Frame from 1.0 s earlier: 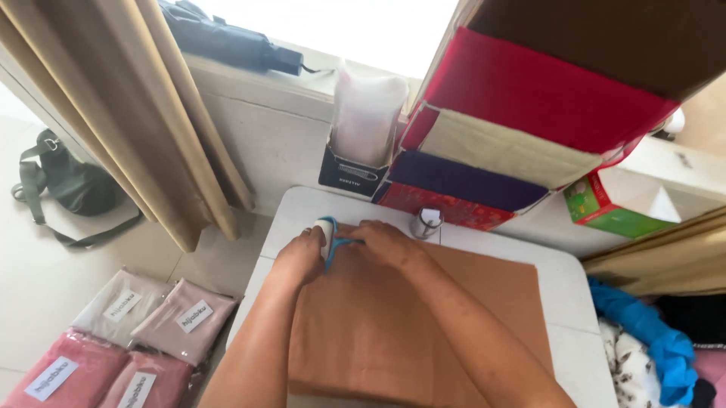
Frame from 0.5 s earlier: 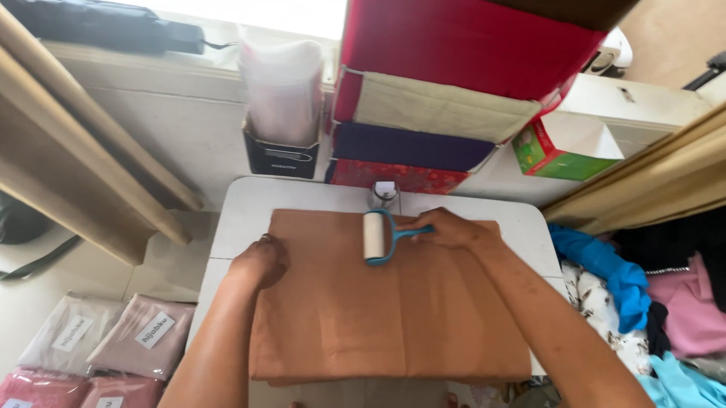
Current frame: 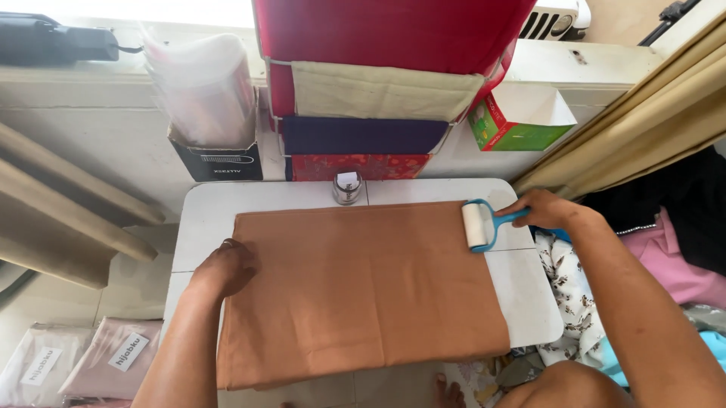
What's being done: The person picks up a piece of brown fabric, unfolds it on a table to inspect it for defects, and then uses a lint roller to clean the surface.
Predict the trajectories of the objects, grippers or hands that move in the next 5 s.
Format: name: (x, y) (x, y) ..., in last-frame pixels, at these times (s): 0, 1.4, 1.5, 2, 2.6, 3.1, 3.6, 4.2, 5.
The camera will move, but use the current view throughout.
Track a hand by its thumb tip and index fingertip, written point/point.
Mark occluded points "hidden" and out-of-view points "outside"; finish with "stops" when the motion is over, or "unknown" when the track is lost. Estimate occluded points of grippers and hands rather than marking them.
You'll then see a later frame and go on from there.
lint roller with blue handle: (488, 224) (314, 238) (356, 233) (480, 231) (473, 273) (389, 275) (392, 283) (451, 287) (252, 329)
left hand: (247, 277)/(244, 264) (240, 264)/(247, 241) (245, 274)/(254, 255) (240, 274)/(252, 261) (239, 328)/(251, 274) (256, 304)/(253, 265) (254, 302)/(248, 269) (227, 298)/(222, 270) (221, 295)/(237, 279)
right hand: (510, 222)/(494, 214) (337, 239)/(323, 232) (379, 234)/(366, 226) (502, 234)/(484, 225) (496, 276)/(476, 266) (410, 274)/(393, 269) (417, 286)/(401, 277) (477, 290)/(458, 278) (284, 331)/(263, 322)

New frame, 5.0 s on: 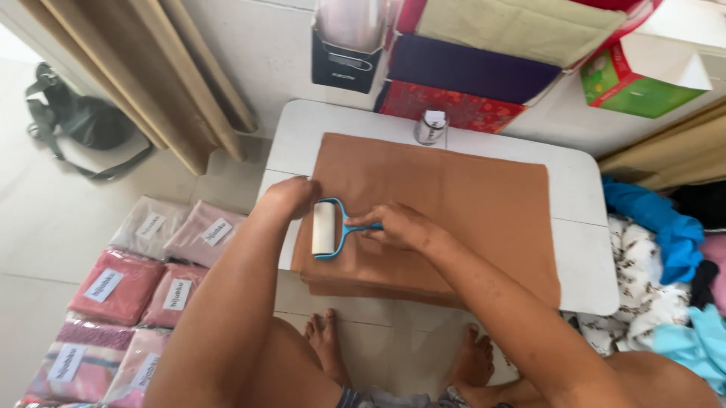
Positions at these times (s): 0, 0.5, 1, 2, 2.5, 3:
lint roller with blue handle: (337, 229) (526, 263) (513, 270) (484, 282) (572, 292) (549, 269)
left hand: (303, 202)/(317, 192) (310, 235)/(310, 191) (308, 218)/(311, 194) (304, 214)/(317, 207) (307, 211)/(319, 208) (316, 210)/(309, 215)
right hand: (363, 237)/(346, 226) (556, 276)/(536, 261) (537, 281)/(520, 268) (508, 291)/(495, 282) (610, 303)/(586, 287) (568, 287)/(566, 277)

